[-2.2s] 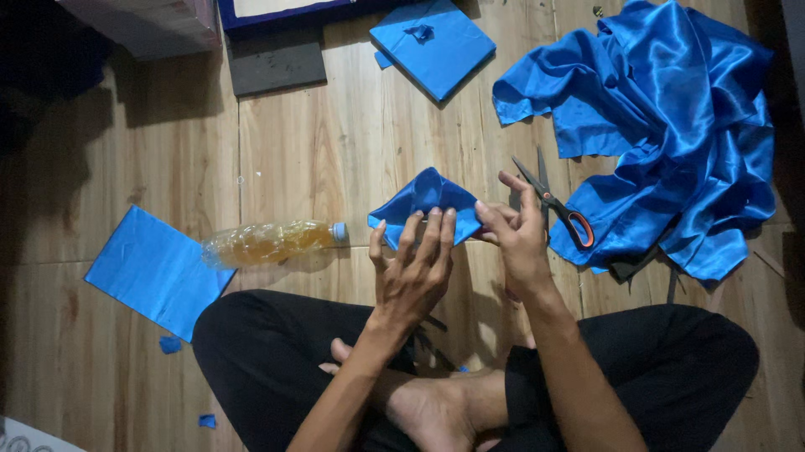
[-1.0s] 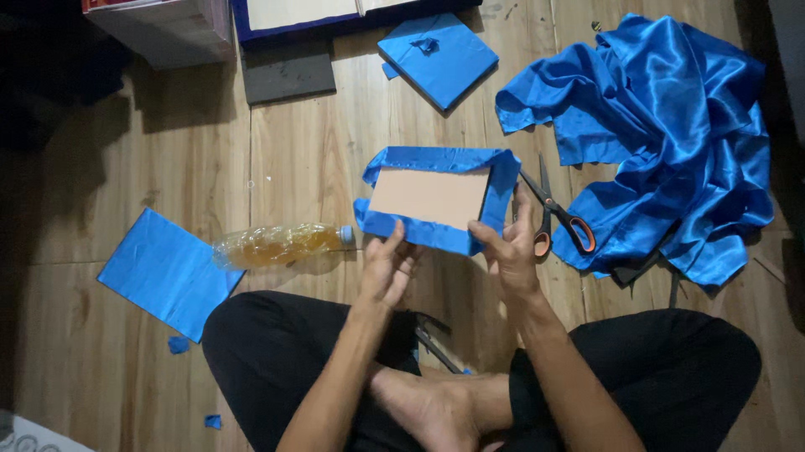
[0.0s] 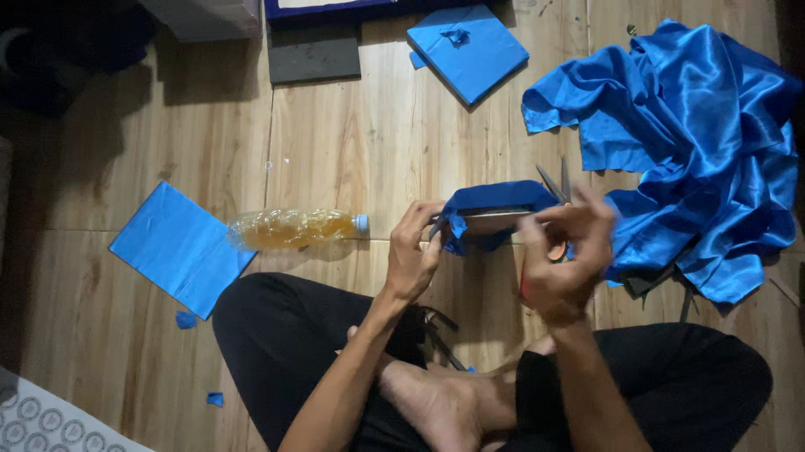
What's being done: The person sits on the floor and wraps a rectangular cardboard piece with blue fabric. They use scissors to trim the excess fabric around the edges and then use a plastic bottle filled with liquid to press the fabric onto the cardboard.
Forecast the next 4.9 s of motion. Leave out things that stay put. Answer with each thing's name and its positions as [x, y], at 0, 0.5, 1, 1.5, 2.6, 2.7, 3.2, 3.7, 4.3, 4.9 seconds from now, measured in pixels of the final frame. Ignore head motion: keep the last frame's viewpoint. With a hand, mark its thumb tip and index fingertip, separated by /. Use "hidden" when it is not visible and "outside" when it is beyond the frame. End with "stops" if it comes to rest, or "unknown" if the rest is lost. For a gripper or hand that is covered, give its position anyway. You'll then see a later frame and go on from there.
cardboard piece wrapped in blue fabric: [496, 213] [488, 212] [490, 212] [487, 212] [494, 214] [493, 214] [492, 213] [494, 216] [500, 224] [485, 232]
left hand: [442, 238]/[454, 216] [441, 241]/[450, 218] [443, 244]/[442, 241] [441, 240]/[445, 237] [443, 241]/[452, 232] [444, 245]/[454, 232] [440, 246]/[463, 230] [437, 244]/[461, 229] [440, 245]/[469, 233] [451, 258]/[442, 219]
right hand: [529, 224]/[578, 191] [467, 223]/[502, 170] [467, 228]/[499, 176] [454, 244]/[500, 180] [474, 225]/[507, 181] [473, 225]/[508, 182] [473, 224]/[505, 182] [560, 201]/[588, 185] [508, 231]/[537, 171] [480, 233]/[475, 186]

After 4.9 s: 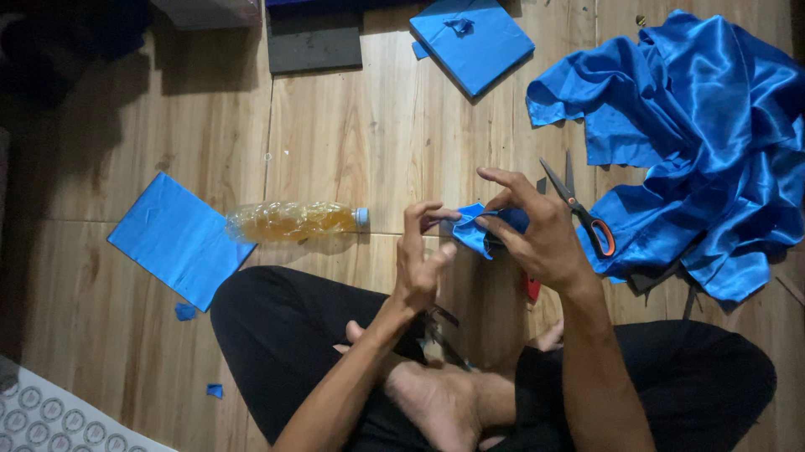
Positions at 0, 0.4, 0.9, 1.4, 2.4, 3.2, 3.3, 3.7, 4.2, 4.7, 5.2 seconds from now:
cardboard piece wrapped in blue fabric: [488, 229] [486, 226] [486, 226] [508, 232] [499, 201] [487, 209] [487, 208] [484, 211] [489, 217] [480, 220] [482, 213]
left hand: [454, 255]/[444, 214] [475, 236]/[469, 229] [480, 235]/[470, 231] [478, 230]/[474, 226] [537, 228]/[524, 239] [523, 234]/[511, 220] [524, 235]/[511, 219] [518, 236]/[510, 218] [500, 237]/[501, 227] [528, 266]/[552, 232] [504, 272]/[497, 254]
right hand: [483, 230]/[479, 181] [483, 223]/[480, 175] [484, 219]/[483, 173] [529, 268]/[542, 198] [539, 240]/[557, 171] [541, 231]/[550, 189] [535, 230]/[552, 188] [528, 230]/[543, 193] [560, 220]/[546, 189] [557, 231]/[542, 200] [544, 231]/[547, 194]

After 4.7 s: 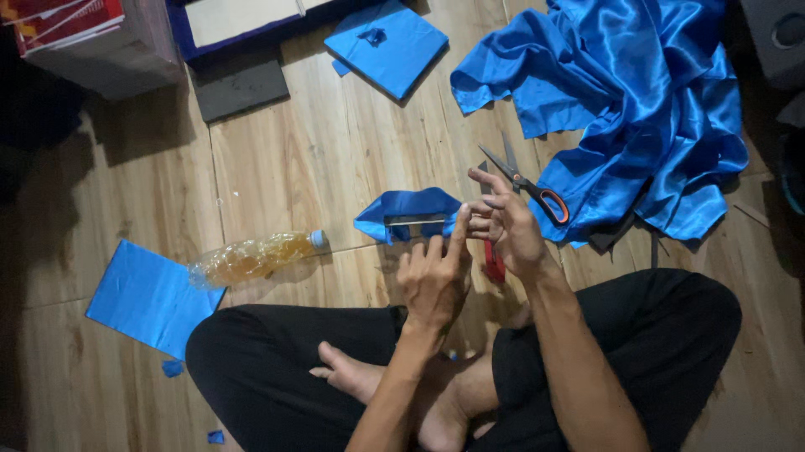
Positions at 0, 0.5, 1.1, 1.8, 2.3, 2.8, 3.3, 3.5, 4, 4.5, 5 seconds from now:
cardboard piece wrapped in blue fabric: [411, 216] [413, 208] [407, 204] [403, 254] [409, 260] [412, 263] [399, 247] [396, 244] [391, 250] [394, 266] [388, 263]
black and orange scissors: [519, 182] [519, 182] [519, 182] [519, 182] [519, 182] [519, 182] [519, 182] [519, 182] [531, 193] [523, 208] [501, 231]
left hand: [456, 250]/[468, 213] [435, 261]/[424, 246] [381, 210]/[379, 183] [366, 226]/[334, 182] [375, 232]/[343, 186] [380, 213]/[381, 229] [380, 225]/[376, 230] [375, 223]/[371, 229] [378, 224]/[372, 235] [384, 241]/[375, 240] [385, 242]/[382, 234]
right hand: [490, 208]/[475, 182] [470, 212]/[472, 176] [452, 205]/[467, 170] [455, 214]/[469, 160] [452, 209]/[469, 161] [444, 206]/[458, 168] [500, 194]/[510, 158] [508, 232]/[532, 191] [523, 224]/[551, 183] [520, 281]/[522, 209] [528, 276]/[502, 225]

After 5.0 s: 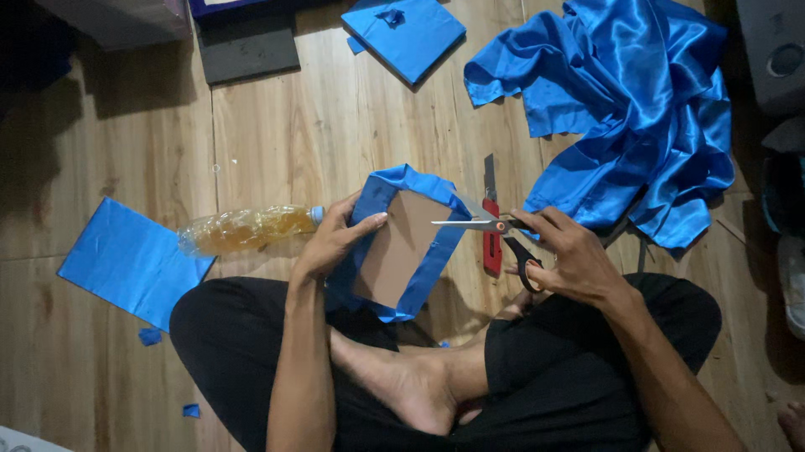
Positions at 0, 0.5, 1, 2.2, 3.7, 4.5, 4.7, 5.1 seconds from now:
cardboard piece wrapped in blue fabric: [398, 245] [401, 245] [401, 246] [402, 247] [416, 266] [418, 256] [413, 233] [383, 179]
black and orange scissors: [503, 227] [499, 227] [499, 228] [503, 229] [459, 216] [506, 188] [517, 182] [478, 181]
small blue fabric scrap: hidden hidden hidden hidden hidden [497, 137] [517, 127] [491, 128]
left hand: [396, 222]/[393, 214] [402, 221]/[396, 215] [405, 221]/[397, 219] [405, 224]/[398, 219] [416, 242]/[406, 239] [414, 232]/[403, 232] [393, 205]/[386, 212] [362, 200]/[350, 195]
right hand: [529, 271]/[510, 219] [527, 264]/[509, 221] [529, 264]/[511, 223] [520, 281]/[508, 220] [494, 256]/[485, 221] [505, 229]/[526, 192] [518, 213]/[537, 186] [485, 207]/[485, 195]

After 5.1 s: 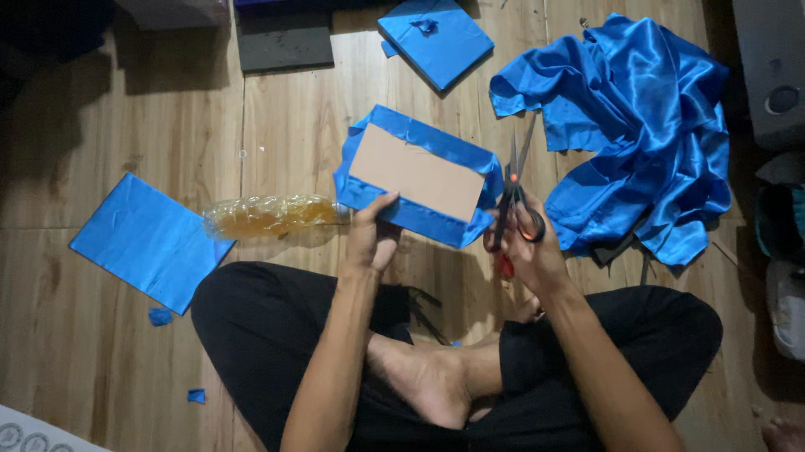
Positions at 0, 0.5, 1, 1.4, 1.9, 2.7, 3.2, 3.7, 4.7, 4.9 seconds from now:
cardboard piece wrapped in blue fabric: [418, 176] [450, 249] [472, 243] [454, 256] [455, 258] [431, 229] stops
black and orange scissors: [514, 183] [510, 158] [480, 168] [573, 173] [558, 221] [494, 211] [476, 231] [503, 214] [533, 198] [535, 196]
small blue fabric scrap: [529, 135] [501, 133] [472, 131] [496, 154] [527, 183] [469, 189] [414, 204] [431, 206] [472, 250] [463, 247]
left hand: [401, 193]/[388, 187] [353, 194]/[437, 180] [454, 244]/[456, 223] [434, 215]/[435, 228] [440, 216]/[435, 234] [416, 191]/[375, 163] [442, 200]/[441, 200] [429, 207]/[435, 203] [486, 264]/[486, 251] [484, 255]/[480, 248]
right hand: [516, 209]/[515, 198] [486, 210]/[527, 156] [467, 222]/[507, 164] [548, 222]/[580, 162] [559, 283]/[561, 211] [501, 266]/[512, 200] [489, 281]/[493, 217] [519, 240]/[487, 214] [577, 240]/[503, 204] [574, 238]/[510, 200]

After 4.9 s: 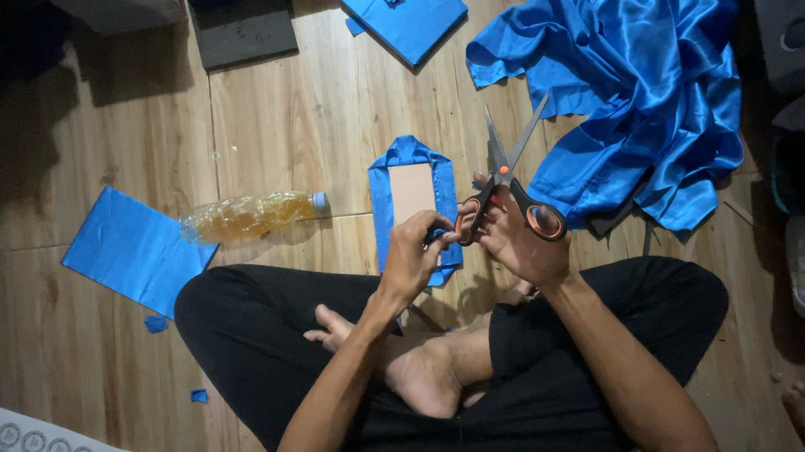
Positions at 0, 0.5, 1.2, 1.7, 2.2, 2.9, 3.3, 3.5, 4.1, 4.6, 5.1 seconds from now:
cardboard piece wrapped in blue fabric: [414, 208] [414, 208] [414, 208] [414, 208] [414, 208] [414, 208] [414, 208] [414, 208] [437, 230] [423, 223] [410, 247]
black and orange scissors: [504, 175] [500, 177] [517, 169] [524, 176] [506, 182] [511, 187] [534, 118] [520, 124] [474, 176] [490, 171] [470, 204]
small blue fabric scrap: [436, 235] [294, 305] [132, 384] [150, 333] hidden hidden hidden hidden hidden hidden hidden
left hand: [460, 241]/[455, 234] [446, 229]/[444, 235] [173, 383]/[146, 382] [144, 341]/[135, 343] [173, 354]/[84, 351] [156, 364]/[130, 365] [210, 279]/[200, 265] [382, 203]/[357, 200] [423, 184]/[404, 162] [399, 194]/[392, 176] [392, 210]/[395, 192]
right hand: [547, 218]/[481, 181] [540, 223]/[481, 179] [560, 222]/[494, 176] [552, 232]/[500, 198] [531, 236]/[492, 192] [528, 243]/[494, 194] [524, 184]/[522, 130] [507, 186]/[511, 147] [467, 215]/[472, 184] [490, 224]/[489, 167] [504, 251]/[479, 193]

